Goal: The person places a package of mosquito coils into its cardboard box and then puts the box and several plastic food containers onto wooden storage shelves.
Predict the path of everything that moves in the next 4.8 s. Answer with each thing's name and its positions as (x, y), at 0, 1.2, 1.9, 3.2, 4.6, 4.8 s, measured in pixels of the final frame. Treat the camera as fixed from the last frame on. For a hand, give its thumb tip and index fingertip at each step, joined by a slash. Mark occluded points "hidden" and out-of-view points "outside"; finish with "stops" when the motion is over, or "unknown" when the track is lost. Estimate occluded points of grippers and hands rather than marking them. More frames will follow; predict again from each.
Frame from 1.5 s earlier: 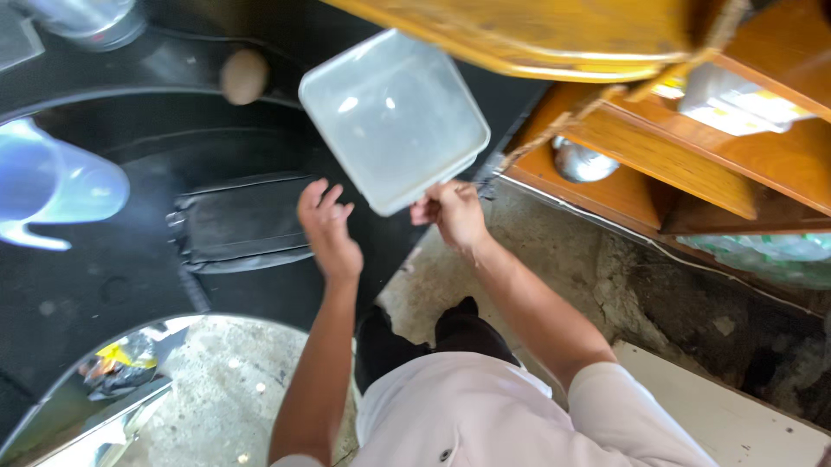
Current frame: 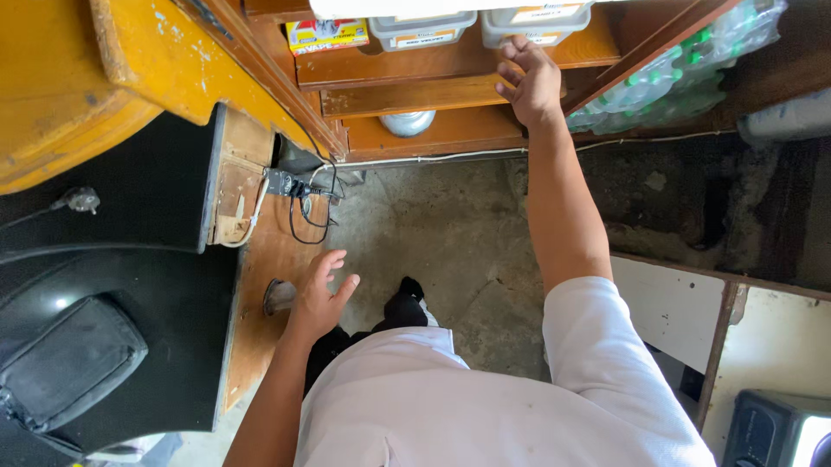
stack of labeled food containers (chocolate, vanilla): (535, 19) (639, 68) stops
empty clear plastic container: hidden hidden hidden hidden (222, 309) (214, 324)
left hand: (355, 278)/(343, 252) (146, 305)/(118, 300) (151, 281)/(149, 274) (163, 282)/(156, 276) (175, 330)/(182, 308) (158, 351)/(166, 329)
right hand: (525, 53)/(518, 45) (178, 133)/(177, 138) outside (50, 73)/(146, 31) (351, 47)/(342, 38) (327, 43)/(320, 40)

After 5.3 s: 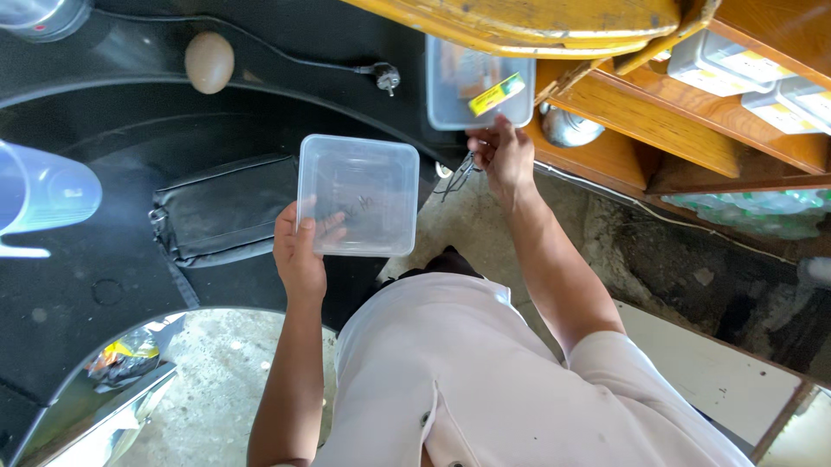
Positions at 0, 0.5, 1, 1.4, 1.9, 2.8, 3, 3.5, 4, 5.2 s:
empty clear plastic container: (358, 196) (349, 224) (389, 153) (438, 101) (456, 132) (604, 116) (587, 96) (562, 77) (599, 56) (599, 56)
clear plastic container with orange sachets: (479, 84) (443, 102) (443, 102) (439, 109) (477, 139) (608, 120) (589, 100) (560, 81) (592, 66) (592, 66)
small yellow-green box: (496, 93) (484, 70) stops
left hand: (308, 218)/(307, 202) (286, 242)/(298, 226) (337, 182)/(335, 162) (400, 115)/(381, 101) (395, 176)/(384, 154) (485, 245)/(476, 225) (453, 254)/(449, 242) (462, 256)/(456, 246) (349, 181)/(329, 157) (337, 168)/(333, 165)
right hand: (504, 113)/(478, 126) (478, 134)/(486, 101) (517, 91)/(524, 89) (503, 125)/(492, 130) (487, 190)/(490, 159) (598, 153)/(606, 144) (595, 114)/(605, 109) (606, 82)/(594, 77) (464, 153)/(458, 148) outside

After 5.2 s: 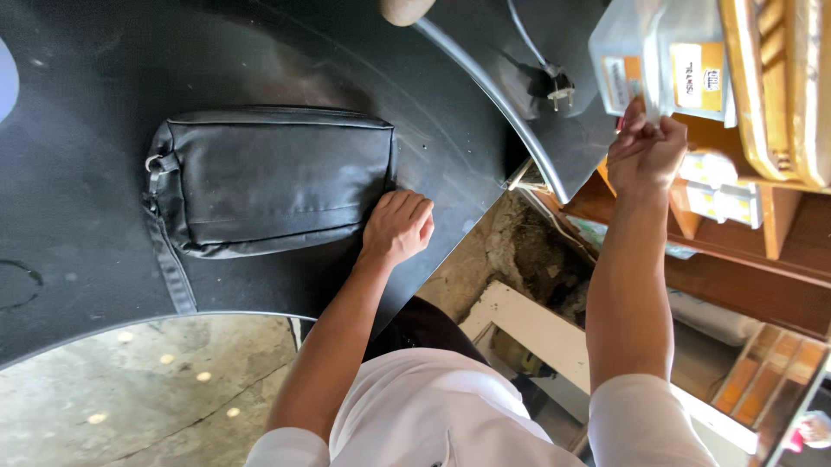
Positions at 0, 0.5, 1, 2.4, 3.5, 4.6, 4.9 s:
stack of labeled food containers (tiramisu, vanilla blue): (662, 62) (640, 111) (664, 143) (548, 105) (583, 157) (519, 132) (542, 146)
clear plastic container with dark marking: hidden hidden hidden hidden hidden (746, 310) (725, 298)
left hand: (427, 212)/(426, 210) (449, 228)/(447, 214) (648, 181)/(702, 136) (549, 43)/(539, 41) (592, 121)/(590, 101) (505, 92)/(506, 82) (521, 120)/(512, 122)
right hand: (665, 117)/(641, 97) (677, 149)/(660, 145) (643, 168)/(623, 154) (624, 157)/(615, 154) (620, 122)/(617, 115) (589, 258)/(574, 243) (583, 260)/(568, 243)

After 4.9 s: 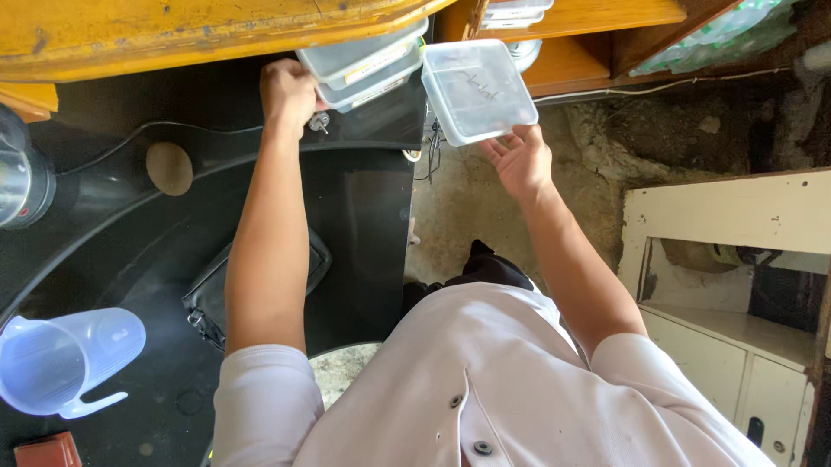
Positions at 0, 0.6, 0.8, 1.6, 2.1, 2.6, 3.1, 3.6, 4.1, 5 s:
stack of labeled food containers (tiramisu, vanilla blue): (367, 67) (350, 63) (411, 91) (599, 85) (641, 80) (634, 91) (656, 53) (615, 65) (617, 61) (622, 0)
clear plastic container with dark marking: (478, 90) (564, 22) outside outside stops
left hand: (320, 68)/(320, 74) (311, 161)/(308, 151) (338, 196)/(331, 186) (471, 193)/(458, 188) (488, 182)/(476, 175) (491, 188)/(477, 180) (495, 162)/(484, 155) (483, 168)/(474, 164) (486, 165)/(479, 162) (483, 112)/(481, 104)
right hand: (524, 125)/(510, 119) (564, 94)/(567, 90) (582, 58)/(578, 57) outside outside outside outside outside outside (664, 41)/(656, 38)

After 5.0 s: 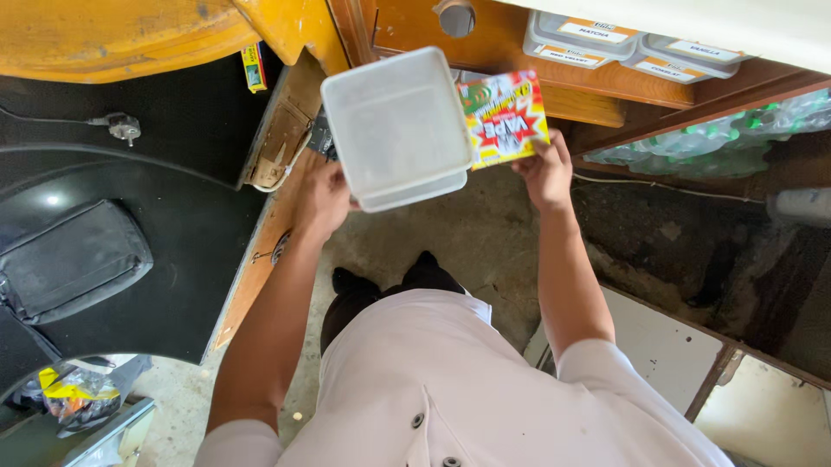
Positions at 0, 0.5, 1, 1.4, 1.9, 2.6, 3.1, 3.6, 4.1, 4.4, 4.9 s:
stack of labeled food containers (tiramisu, vanilla blue): (397, 127) (465, 97) (453, 60) (465, 25) hidden hidden (459, 102) stops
small yellow-green box: (253, 67) (253, 67) (253, 67) (253, 67) (253, 67) (253, 67) (253, 67) (253, 67) (304, 233) (459, 230) (602, 105)
Vape mosquito coil box: (501, 119) (518, 200) (512, 196) (511, 191) (536, 165) (583, 109) (565, 128) stops
left hand: (355, 176)/(358, 167) (385, 105)/(391, 104) (373, 59)/(377, 54) (400, 1)/outside (410, 62)/(398, 47) (396, 257)/(392, 248) (371, 278)/(368, 269) (314, 290)/(315, 277) (325, 276)/(326, 264) (360, 268)/(362, 257) (417, 266)/(416, 248)
right hand: (540, 142)/(536, 137) (534, 219)/(533, 214) (526, 222)/(526, 217) (525, 225)/(524, 218) (542, 200)/(539, 198) (592, 121)/(609, 108) (426, 257)/(421, 250) (279, 122)/(289, 76) (354, 203)/(347, 167) (467, 205)/(469, 200) (589, 108)/(608, 99)

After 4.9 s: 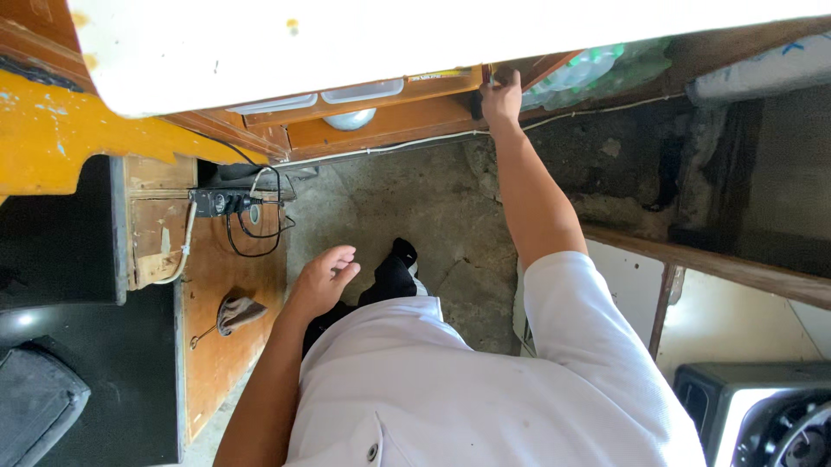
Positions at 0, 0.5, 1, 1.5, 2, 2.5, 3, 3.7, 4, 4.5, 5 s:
small yellow-green box: (492, 77) (543, 81) (543, 81) (543, 81) hidden hidden hidden hidden hidden hidden hidden
left hand: (355, 266)/(351, 250) (278, 284)/(271, 272) (135, 418)/(141, 407) (86, 384)/(92, 370) (55, 449)/(66, 434) outside outside outside outside outside outside
right hand: (484, 84)/(499, 72) (348, 238)/(343, 233) (208, 341)/(197, 332) outside outside outside outside outside outside outside outside

